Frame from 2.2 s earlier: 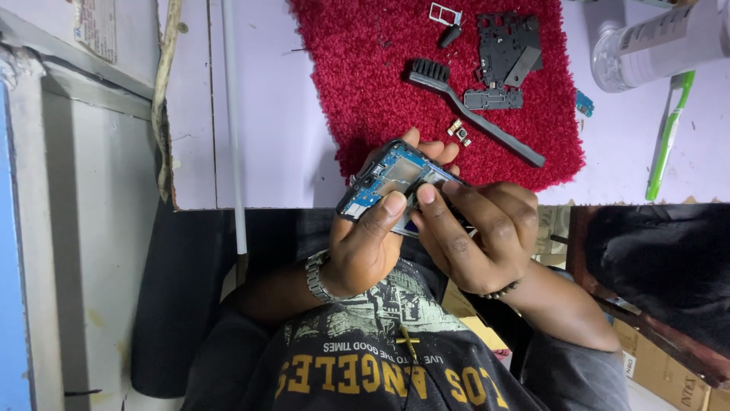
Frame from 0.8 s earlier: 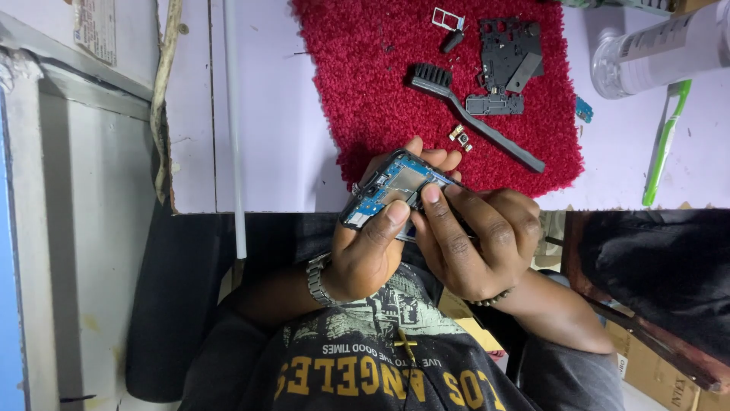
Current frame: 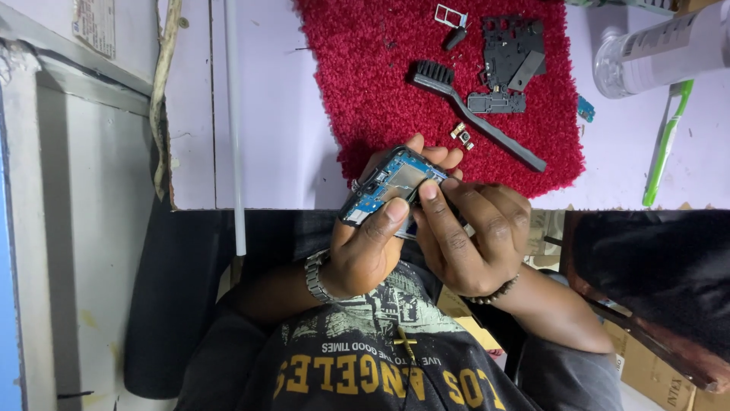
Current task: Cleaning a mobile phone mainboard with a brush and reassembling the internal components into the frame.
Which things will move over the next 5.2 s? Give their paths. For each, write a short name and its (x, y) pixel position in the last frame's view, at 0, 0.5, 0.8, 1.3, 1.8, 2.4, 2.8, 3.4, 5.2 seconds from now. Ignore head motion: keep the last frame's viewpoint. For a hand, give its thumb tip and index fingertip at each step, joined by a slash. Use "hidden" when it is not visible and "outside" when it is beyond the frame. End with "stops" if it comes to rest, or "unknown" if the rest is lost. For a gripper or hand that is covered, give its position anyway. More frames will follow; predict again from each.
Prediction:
opened phone frame with battery: (411, 201) (410, 202) (411, 202) (410, 203) (409, 202) (412, 204) (412, 203) (408, 198) (414, 153)
blue phone mainboard: (389, 187) (389, 187) (389, 187) (390, 190) (389, 188) (385, 188) (384, 186) (376, 184) (390, 97)
black flex ribbon cable: (448, 207) (450, 210) (453, 209) (453, 209) (452, 207) (445, 206) (451, 207) (438, 205) (398, 208)
left hand: (398, 204)/(418, 143) (398, 204)/(419, 145) (399, 206)/(419, 146) (398, 207)/(421, 147) (396, 205)/(421, 146) (399, 200)/(424, 158) (398, 201)/(414, 151) (405, 212)/(400, 140) (400, 115)/(368, 77)
right hand: (419, 209)/(429, 188) (423, 202)/(427, 193) (421, 200)/(429, 191) (429, 201)/(429, 194) (428, 199)/(429, 192) (420, 219)/(432, 204) (427, 199)/(432, 199) (497, 202)/(506, 180) outside

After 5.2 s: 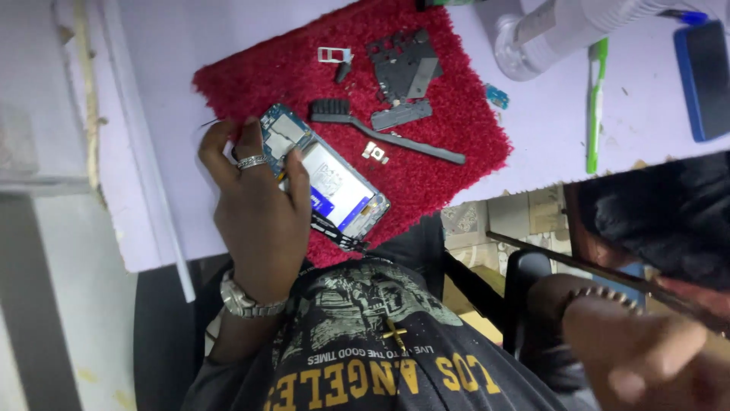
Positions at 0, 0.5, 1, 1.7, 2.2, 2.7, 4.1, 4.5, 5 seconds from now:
blue phone mainboard: (281, 135) (299, 130) (288, 136) (254, 141) (259, 144) (262, 147) (268, 138) (250, 141) (261, 136)
left hand: (293, 148)/(257, 122) (302, 141)/(271, 126) (295, 145)/(262, 120) (317, 160)/(215, 116) (320, 162)/(221, 119) (323, 163)/(230, 119) (321, 164)/(233, 117) (291, 156)/(249, 152) (272, 153)/(245, 149)
right hand: (646, 384)/outside (675, 89)/(662, 95) unknown

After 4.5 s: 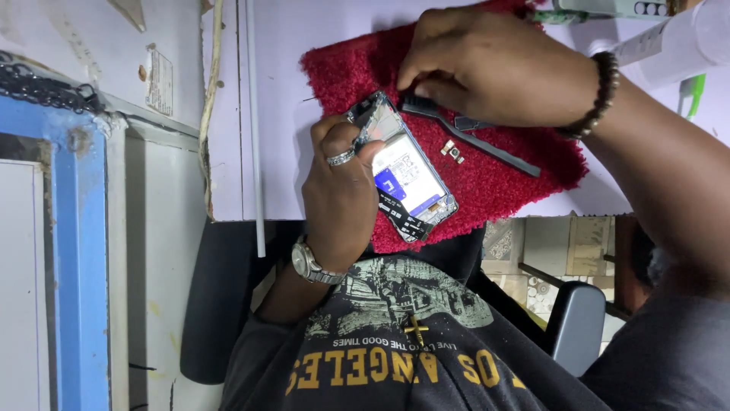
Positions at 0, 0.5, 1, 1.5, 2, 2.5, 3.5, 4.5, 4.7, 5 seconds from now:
opened phone frame with battery: (397, 163) (397, 163) (397, 163) (399, 166) (393, 166) (394, 165) (400, 167) (438, 242) (446, 247) (453, 251)
blue phone mainboard: (357, 123) (368, 120) (373, 121) (378, 123) (368, 126) (366, 133) (370, 140) (439, 217) (447, 225) (461, 229)
black flex ribbon cable: (396, 215) (396, 215) (396, 215) (396, 215) (396, 215) (388, 223) (489, 126) stops
left hand: (382, 145)/(353, 134) (368, 139)/(346, 131) (370, 139)/(345, 121) (367, 139)/(342, 103) (352, 135)/(332, 103) (306, 157)/(280, 126) (322, 171)/(312, 144) (439, 254)/(419, 188) (446, 260)/(426, 193) (453, 262)/(442, 198)
right hand: (419, 91)/(403, 88) (401, 129)/(394, 122) (410, 120)/(425, 126) (441, 105)/(446, 115) (415, 114)/(414, 109) (400, 254)/(395, 232) (396, 215)/(476, 137) (456, 258)/(458, 211) (462, 243)/(473, 207) (479, 244)/(482, 214)

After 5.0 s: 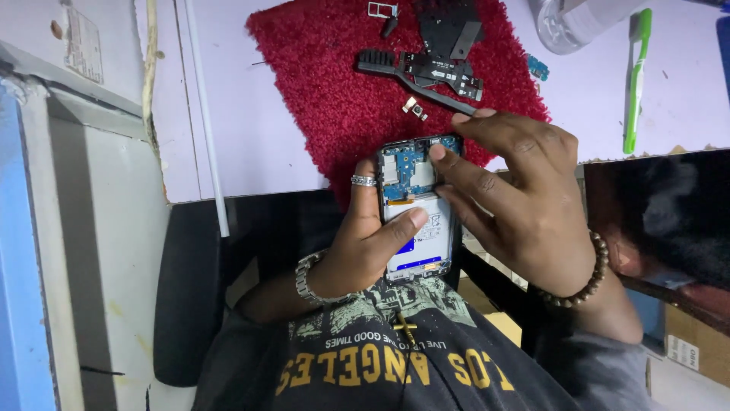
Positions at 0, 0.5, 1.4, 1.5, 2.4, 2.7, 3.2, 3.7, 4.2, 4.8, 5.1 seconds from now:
opened phone frame with battery: (419, 207) (426, 220) (409, 205) (401, 201) (411, 203) (414, 204) (413, 204) (421, 204) (394, 180) (419, 201) (412, 206)
blue phone mainboard: (417, 170) (427, 184) (407, 172) (397, 164) (404, 190) (408, 191) (407, 191) (415, 195) (383, 157) (413, 184) (406, 182)
left hand: (418, 214)/(403, 154) (422, 217)/(417, 159) (390, 177)/(389, 143) (381, 171)/(383, 140) (385, 207)/(384, 177) (388, 211)/(387, 180) (386, 210)/(388, 177) (397, 215)/(400, 184) (366, 179)/(363, 151) (408, 213)/(400, 176) (403, 191)/(406, 168)
right hand: (439, 187)/(438, 153) (441, 201)/(426, 174) (452, 176)/(445, 126) (444, 182)/(445, 120) (401, 215)/(428, 154) (401, 220)/(434, 155) (411, 217)/(431, 158) (413, 216)/(442, 161) (412, 191)/(422, 129) (421, 188)/(437, 191) (412, 191)/(418, 185)

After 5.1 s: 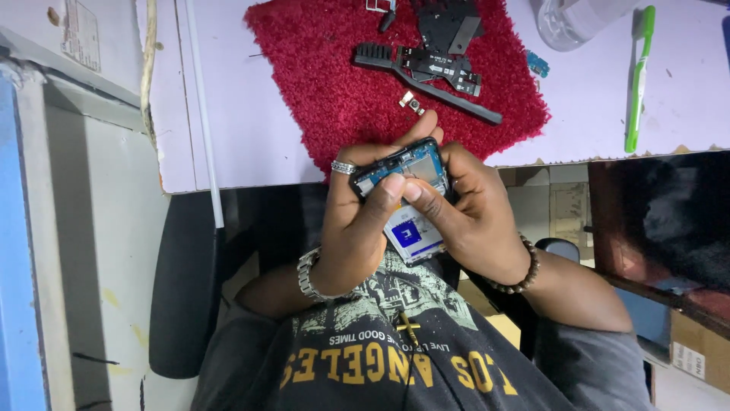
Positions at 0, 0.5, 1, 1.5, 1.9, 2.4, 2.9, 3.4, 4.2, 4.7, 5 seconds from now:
opened phone frame with battery: (408, 201) (405, 214) (396, 220) (394, 225) (390, 218) (352, 168) (341, 162) (336, 166) (345, 165) (340, 165) (338, 164)
blue phone mainboard: (400, 175) (396, 181) (387, 183) (387, 188) (382, 181) (332, 137) (319, 133) (304, 132) (311, 133) (305, 133) (304, 131)
black flex ribbon cable: (440, 69) (440, 69) (440, 69) (440, 69) (440, 69) (440, 69) (440, 69) (440, 69) (440, 69) (431, 66) (443, 47)
left hand: (397, 184)/(401, 161) (391, 192)/(400, 164) (392, 190)/(409, 158) (388, 191)/(411, 162) (379, 176)/(408, 146) (328, 140)/(348, 105) (315, 135)/(336, 99) (296, 137)/(311, 100) stops
right hand: (408, 185)/(415, 180) (404, 195)/(412, 192) (398, 202)/(396, 193) (397, 206)/(400, 203) (398, 200)/(392, 193) (410, 171)/(403, 156) (428, 155)/(421, 141) (484, 67)/(493, 44) (479, 87)/(487, 61) (418, 75)/(420, 52) (424, 50)/(442, 45)

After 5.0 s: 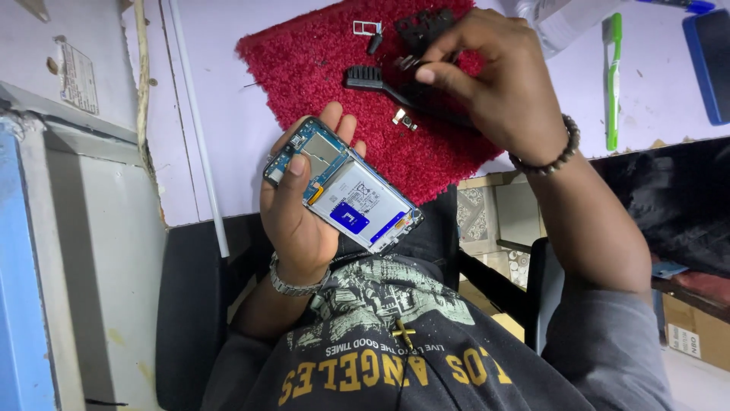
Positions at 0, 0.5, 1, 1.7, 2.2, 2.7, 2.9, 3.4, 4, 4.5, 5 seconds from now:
opened phone frame with battery: (341, 186) (334, 180) (319, 182) (317, 176) (314, 176) stops
blue phone mainboard: (306, 158) (299, 159) (294, 162) (292, 158) stops
black flex ribbon cable: (431, 66) (420, 130) (376, 182) (367, 178) (358, 182) (360, 183) (365, 183) (365, 183) (358, 181) (360, 176) (348, 173)
left hand: (302, 162)/(311, 124) (299, 169)/(300, 127) stops
right hand: (413, 70)/(430, 65) (422, 136)/(434, 120) (369, 189)/(366, 168) (355, 184)/(345, 170) (343, 186)/(332, 178) (349, 184)/(332, 174) (349, 180)/(336, 171) (352, 173)/(334, 171) (347, 174)/(328, 168) (342, 183)/(331, 166) (350, 172)/(347, 155)

